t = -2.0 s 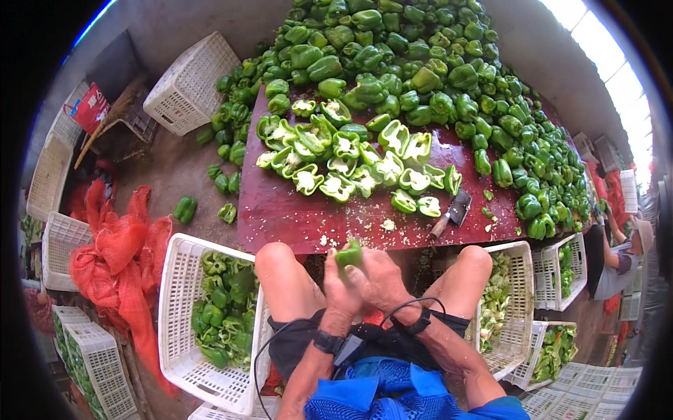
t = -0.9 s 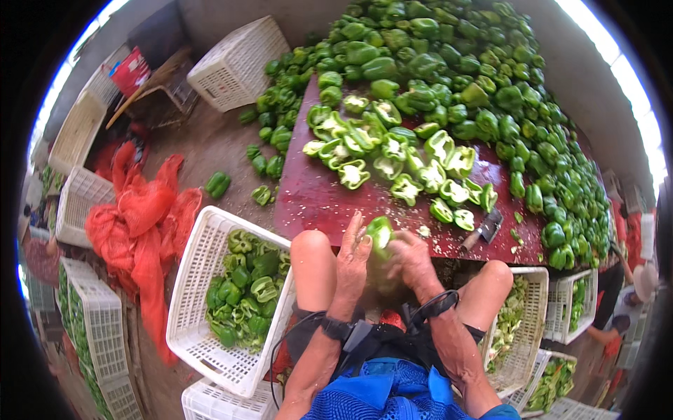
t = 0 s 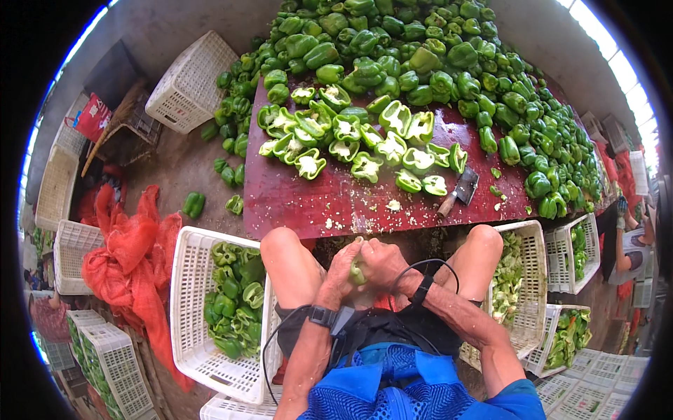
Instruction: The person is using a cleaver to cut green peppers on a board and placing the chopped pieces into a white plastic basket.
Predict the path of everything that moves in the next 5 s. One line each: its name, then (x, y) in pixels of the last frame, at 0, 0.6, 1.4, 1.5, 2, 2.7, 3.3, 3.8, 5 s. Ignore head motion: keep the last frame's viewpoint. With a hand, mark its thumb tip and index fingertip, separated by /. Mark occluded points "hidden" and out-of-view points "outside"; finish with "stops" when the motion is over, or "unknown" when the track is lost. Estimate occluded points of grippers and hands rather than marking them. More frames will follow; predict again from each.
green pepper half: (357, 272) (369, 268) (380, 193) (372, 200) (376, 204) hidden hidden hidden hidden
green pepper half: (309, 164) (309, 164) (309, 164) (309, 164) (309, 164) (320, 168) (358, 231) (356, 237) (353, 253)
left hand: (356, 240)/(365, 244) (366, 256)/(381, 250) (327, 239)/(343, 231) (328, 239)/(339, 235) (349, 236)/(352, 235) (346, 242)/(350, 238) (330, 228)/(356, 226) (341, 235)/(353, 226) (347, 235)/(352, 235)
right hand: (361, 263)/(367, 252) (445, 236)/(433, 233) (369, 212)/(392, 185) (372, 214)/(385, 189) (373, 214)/(384, 190) (325, 168)/(327, 159) (368, 218)/(357, 214) (355, 242)/(360, 234) (361, 252)/(361, 237)

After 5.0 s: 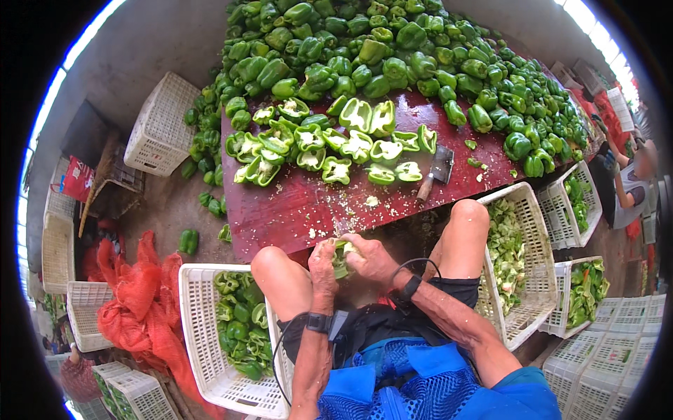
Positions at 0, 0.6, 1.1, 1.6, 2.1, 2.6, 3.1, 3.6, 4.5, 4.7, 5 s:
green pepper half: (342, 257) (345, 254) (347, 238) (334, 182) (328, 200) hidden hidden hidden hidden hidden hidden
green pepper half: (386, 151) (386, 151) (386, 151) (386, 151) (386, 151) (382, 150) (388, 156) (361, 198) (336, 242) (331, 247) (333, 255)
left hand: (331, 241)/(338, 240) (324, 243)/(348, 235) (333, 241)/(341, 226) (322, 244)/(323, 239) (341, 240)/(345, 238) (345, 241)/(348, 237) (344, 243)/(346, 240) (331, 238)/(330, 222) (336, 240)/(332, 231) (333, 239)/(332, 236) (320, 240)/(326, 239)
right hand: (348, 254)/(345, 240) (505, 218)/(504, 205) (356, 242)/(354, 230) (347, 187)/(342, 172) (335, 206)/(333, 201) (379, 151)/(382, 148) (384, 162)/(394, 148) (355, 202)/(359, 188) (337, 244)/(342, 235) (336, 250)/(340, 237) (342, 248)/(339, 238)

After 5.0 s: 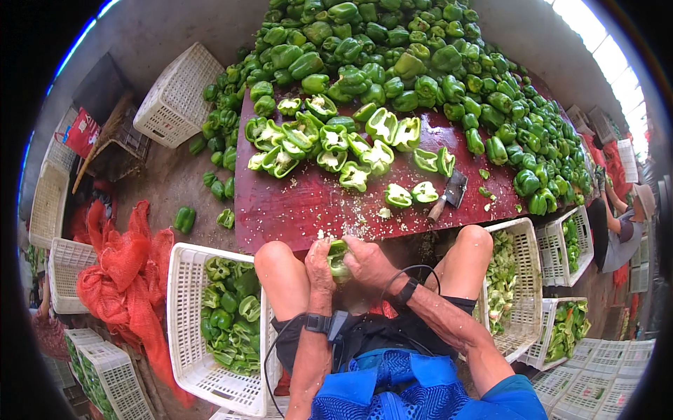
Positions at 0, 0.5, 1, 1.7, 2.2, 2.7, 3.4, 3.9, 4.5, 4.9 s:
green pepper half: (339, 259) (332, 249) (353, 252) (343, 246) (336, 218) (340, 226) (196, 288) hidden hidden hidden
small green pepper half: (397, 195) (397, 195) (397, 195) (397, 195) (397, 195) (397, 195) (397, 197) (360, 233) (356, 259) (356, 260)
left hand: (328, 243)/(333, 242) (323, 243)/(322, 235) (343, 247)/(340, 225) (339, 239)/(330, 218) (316, 239)/(313, 230) (313, 239)/(317, 231) (191, 296)/(190, 268) (345, 235)/(345, 219) (345, 243)/(352, 240) (346, 245)/(355, 243)
right hand: (349, 254)/(348, 243) (363, 243)/(363, 254) (366, 243)/(350, 254) (357, 244)/(353, 234) (345, 216)/(348, 200) (344, 220)/(343, 209) (407, 195)/(406, 186) (363, 242)/(363, 246) (359, 261)/(360, 251) (354, 258)/(357, 252)

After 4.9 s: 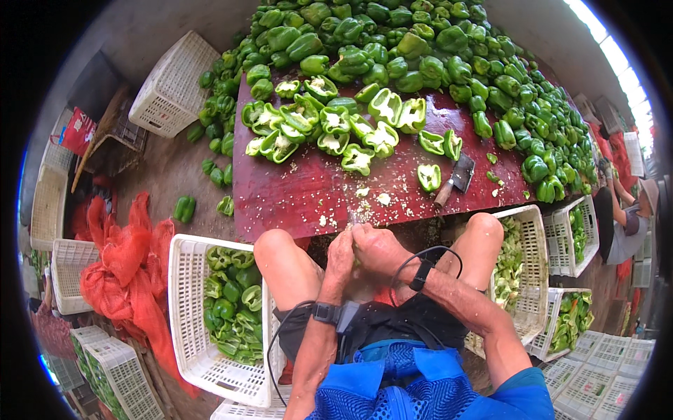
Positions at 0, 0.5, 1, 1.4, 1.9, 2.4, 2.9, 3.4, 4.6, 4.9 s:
small green pepper half: (358, 246) (358, 247) (372, 255) (385, 236) (436, 210) (354, 244) hidden hidden hidden hidden
small green pepper half: (429, 177) (429, 177) (429, 177) (429, 177) (429, 177) (429, 177) (427, 179) (389, 214) (350, 260) (355, 250)
pale pepper core: hidden hidden (388, 235) (518, 250) hidden hidden hidden hidden hidden hidden
left hand: (348, 231)/(357, 228) (352, 235)/(356, 241) (361, 235)/(366, 233) (380, 214)/(394, 212) (330, 221)/(355, 202) (359, 242)/(355, 224) (199, 276)/(192, 273) (350, 231)/(361, 222) (334, 240)/(349, 241) (354, 245)/(356, 247)
right hand: (357, 245)/(359, 238) (362, 248)/(364, 241) (410, 241)/(395, 236) (517, 248)/(523, 241) (430, 232)/(433, 202) (360, 258)/(352, 225) (431, 179)/(432, 171) (391, 215)/(391, 210) (363, 254)/(358, 243) (359, 255)/(365, 254)

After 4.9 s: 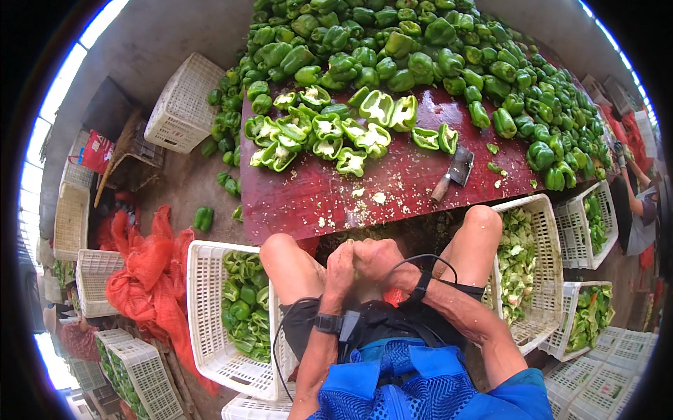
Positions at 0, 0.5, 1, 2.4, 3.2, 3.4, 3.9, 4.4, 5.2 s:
small green pepper half: (352, 250) (331, 251) (347, 239) hidden hidden hidden hidden hidden hidden
large light green pepper half: (374, 140) (374, 140) (374, 140) (370, 140) (354, 209) (338, 249) (335, 254) (343, 251) (337, 249)
left hand: (351, 245)/(356, 247) (317, 235)/(331, 231) (339, 240)/(347, 227) (226, 282)/(221, 278) (331, 231)/(331, 221) (336, 239)/(335, 231) (330, 238)/(334, 238) (335, 237)/(337, 240) (315, 237)/(334, 226)
right hand: (355, 255)/(362, 253) (495, 211)/(493, 197) (353, 247)/(363, 246) (381, 138)/(380, 132) (366, 223)/(365, 226) (349, 258)/(354, 254) (341, 257)/(343, 240) (345, 253)/(351, 241) (480, 212)/(476, 196)

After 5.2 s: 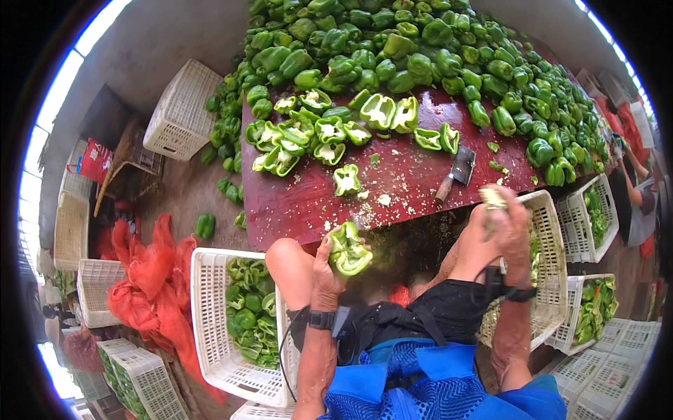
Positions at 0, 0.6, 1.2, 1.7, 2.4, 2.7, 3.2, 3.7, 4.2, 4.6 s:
large light green pepper half: (349, 250) (360, 244) (361, 249) (365, 243) (406, 160) (405, 172) (385, 228) (372, 236) (319, 207) hidden
left hand: (326, 239)/(345, 227) (341, 239)/(349, 220) (347, 242)/(355, 229) (372, 250)/(371, 234) (359, 240)/(361, 237) (364, 237)/(366, 234) (356, 244)/(359, 235) (369, 251)/(351, 230) (367, 242)/(363, 238) (362, 239)/(360, 235)
right hand: (490, 211)/(487, 195) (381, 248)/(385, 237) (374, 252)/(375, 236) (358, 261)/(368, 221) (400, 166)/(410, 149) (401, 178)/(409, 154) (406, 196)/(366, 209) (392, 209)/(365, 220) (326, 199)/(315, 202) (356, 166)/(358, 157)

